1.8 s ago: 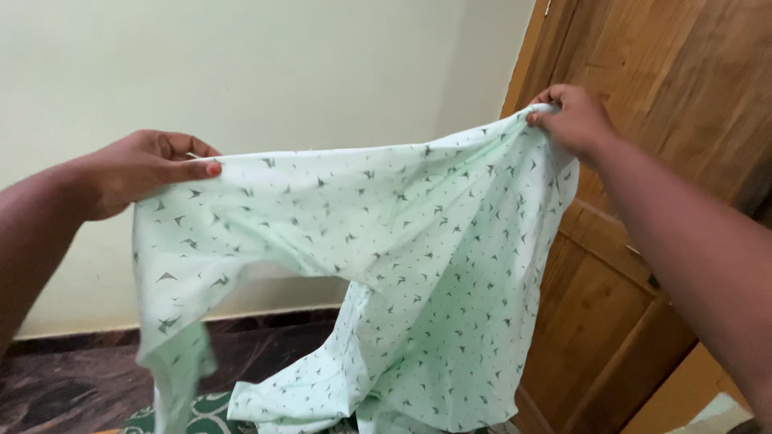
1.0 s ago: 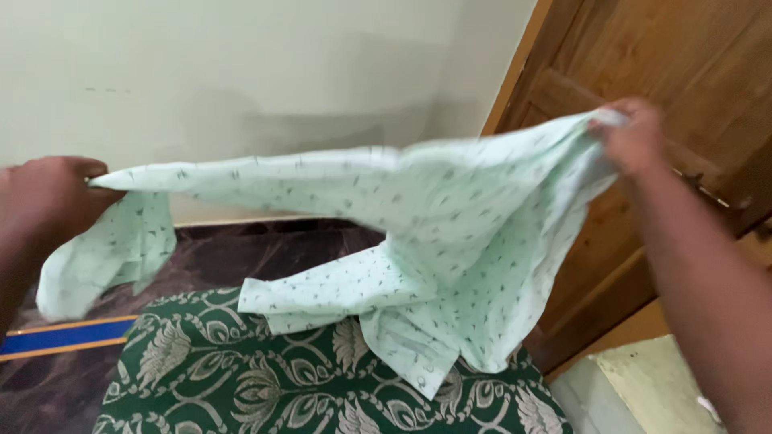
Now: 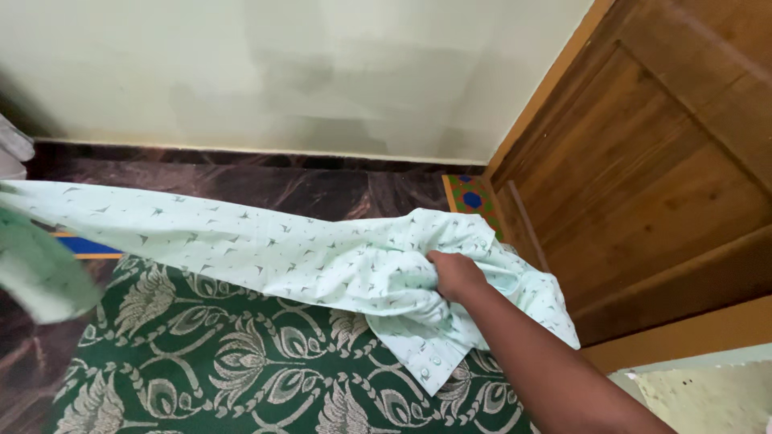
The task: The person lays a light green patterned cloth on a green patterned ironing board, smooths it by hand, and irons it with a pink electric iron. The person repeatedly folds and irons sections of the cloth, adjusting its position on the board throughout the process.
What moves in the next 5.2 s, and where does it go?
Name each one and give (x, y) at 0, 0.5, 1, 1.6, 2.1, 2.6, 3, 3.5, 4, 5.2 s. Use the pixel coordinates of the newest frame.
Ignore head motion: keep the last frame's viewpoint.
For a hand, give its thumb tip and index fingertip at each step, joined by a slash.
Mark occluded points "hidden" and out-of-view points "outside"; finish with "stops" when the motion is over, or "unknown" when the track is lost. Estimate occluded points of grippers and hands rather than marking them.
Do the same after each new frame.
light green patterned shirt: (350, 263) (408, 169) (447, 169) (368, 279) (368, 208) (348, 302) (343, 301) (315, 297) (310, 292) (338, 287)
left hand: (89, 250)/(89, 248) (91, 188)/(89, 198) (99, 189)/(96, 197) (79, 343)/(67, 334) (60, 247)/(50, 233) (69, 350)/(80, 334) (93, 307)/(80, 317) (91, 291)/(91, 288) (98, 289)/(104, 288) (68, 268)/(61, 285)
right hand: (441, 280)/(427, 256) (589, 123)/(589, 130) (626, 169)/(641, 161) (577, 309)/(574, 303) (644, 204)/(644, 196) (589, 350)/(589, 345) (409, 322)/(424, 289) (249, 376)/(259, 320) (252, 371)/(263, 316) (590, 274)/(581, 269)

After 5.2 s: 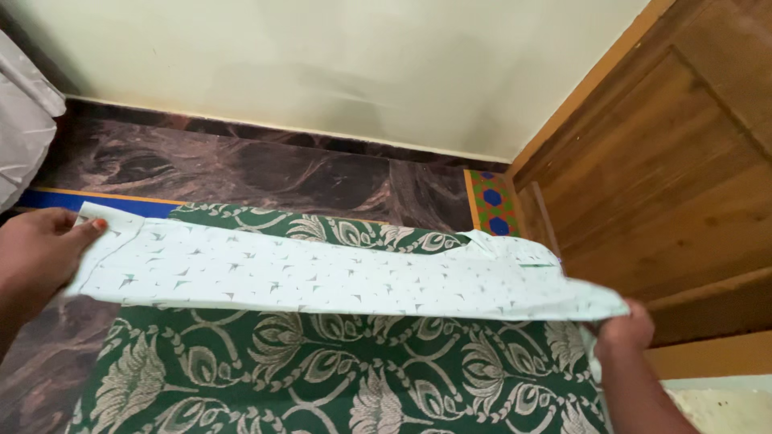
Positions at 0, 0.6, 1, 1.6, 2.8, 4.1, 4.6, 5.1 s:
light green patterned shirt: (368, 281) (416, 196) (369, 301) (366, 312) (330, 322) (337, 337) (349, 336) (347, 333)
left hand: (104, 222)/(95, 237) (81, 267)/(87, 279) (82, 339)/(86, 352) (73, 356)/(79, 370) (250, 401)/(246, 345) (124, 405)/(108, 349) (133, 407)/(113, 353) outside/(170, 378)
right hand: (627, 306)/(617, 299) (697, 97)/(673, 104) (580, 297)/(562, 269) (584, 318)/(570, 279) (294, 380)/(306, 324) (432, 285)/(445, 248) (525, 283)/(533, 258) (567, 314)/(560, 282)

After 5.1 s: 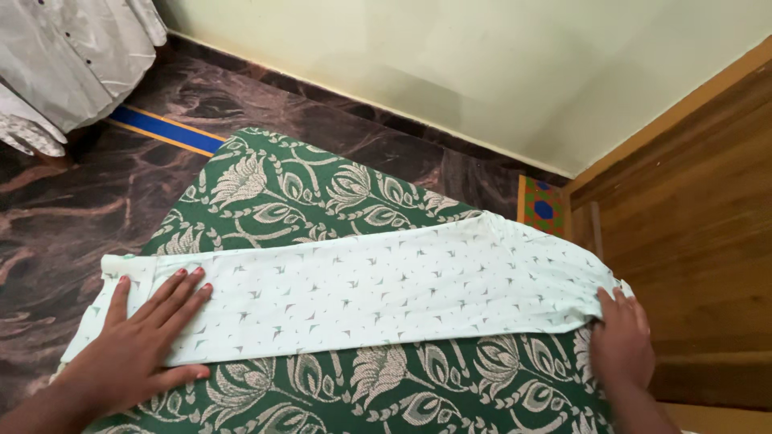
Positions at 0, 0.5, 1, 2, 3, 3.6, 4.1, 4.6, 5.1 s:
light green patterned shirt: (374, 289) (367, 303) (359, 310) (379, 303) (378, 304) (380, 308) (389, 309) (406, 312) (470, 350)
left hand: (206, 368)/(214, 288) (157, 364)/(192, 319) (292, 323)/(299, 274) (297, 293)/(302, 249) (291, 291)/(297, 245) (416, 358)/(424, 316) (197, 282)/(186, 235) (325, 324)/(340, 278) (559, 384)/(610, 333)
right hand: (600, 324)/(599, 291) (620, 379)/(613, 344) (399, 332)/(403, 296) (419, 303)/(431, 255) (557, 349)/(582, 321) (440, 350)/(464, 309) (473, 373)/(499, 331) (566, 394)/(625, 367) outside

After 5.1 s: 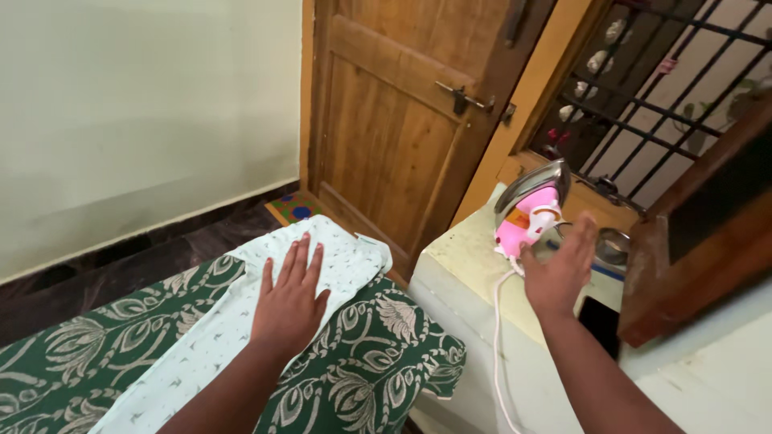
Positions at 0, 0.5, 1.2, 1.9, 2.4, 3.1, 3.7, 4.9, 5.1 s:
pink electric iron: (531, 212) (531, 212) (532, 212) (522, 197) (397, 269) (315, 306) (288, 301) (300, 309) (330, 321)
left hand: (327, 293)/(317, 246) (350, 274)/(340, 226) (317, 310)/(300, 267) (292, 363)/(264, 330) (239, 391)/(204, 370) outside outside outside outside
right hand: (520, 243)/(588, 209) (524, 233)/(593, 221) (523, 228)/(534, 216) (530, 192)/(530, 186) (388, 242)/(391, 238) (281, 283)/(298, 272) (250, 275)/(267, 264) (264, 282)/(278, 269) (295, 297)/(310, 283)

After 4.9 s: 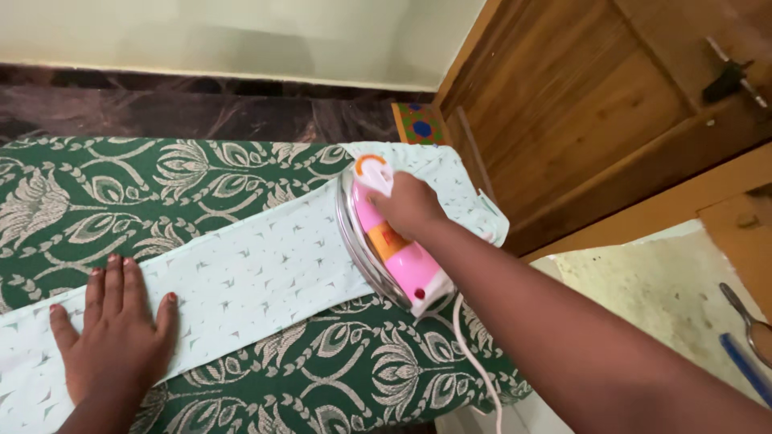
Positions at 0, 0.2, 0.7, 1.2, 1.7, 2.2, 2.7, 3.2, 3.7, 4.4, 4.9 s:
pink electric iron: (386, 241) (410, 274) (417, 288) (385, 226) (367, 237) (311, 273) (227, 305) (154, 365) (305, 280) (379, 225) (388, 240)
left hand: (165, 300)/(124, 261) (162, 295)/(121, 255) (293, 269)/(273, 228) (296, 268)/(275, 225) (262, 271)/(238, 230) (183, 303)/(159, 258) (79, 327)/(51, 281) (52, 336)/(39, 289) (103, 313)/(71, 276) (283, 261)/(259, 222) (281, 263)/(258, 223)
right hand: (370, 197)/(390, 190) (393, 233)/(413, 226) (408, 245)/(432, 240) (368, 188)/(391, 184) (349, 199)/(370, 193) (288, 233)/(312, 221) (180, 266)/(213, 246) (91, 337)/(144, 303) (273, 240)/(299, 227) (357, 186)/(380, 182) (366, 201)/(387, 194)

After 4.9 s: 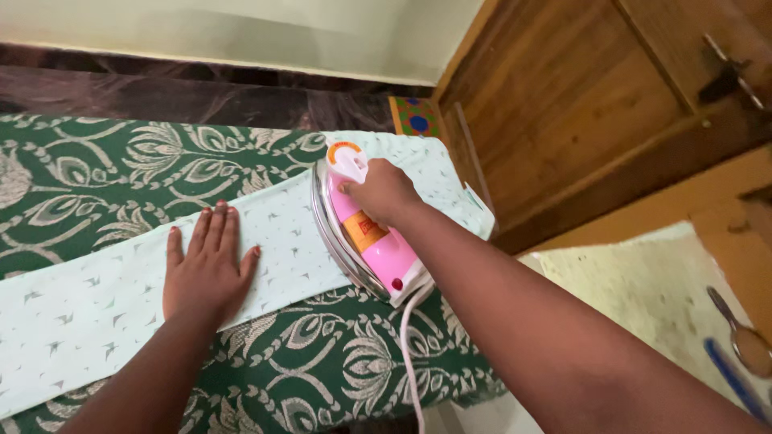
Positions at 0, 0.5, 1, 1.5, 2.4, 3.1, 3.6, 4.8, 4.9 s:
pink electric iron: (364, 229) (404, 293) (380, 255) (355, 219) (304, 226) (144, 265) (26, 290) (343, 213) (354, 217)
left hand: (253, 251)/(231, 209) (248, 255)/(227, 213) (238, 266)/(217, 223) (244, 271)/(224, 223) (154, 294)/(117, 255) outside outside outside outside
right hand: (341, 189)/(364, 182) (394, 248)/(418, 246) (363, 213)/(385, 210) (332, 179)/(355, 173) (272, 209)/(281, 190) (91, 260)/(113, 224) outside (320, 175)/(342, 159) (332, 177)/(353, 167)

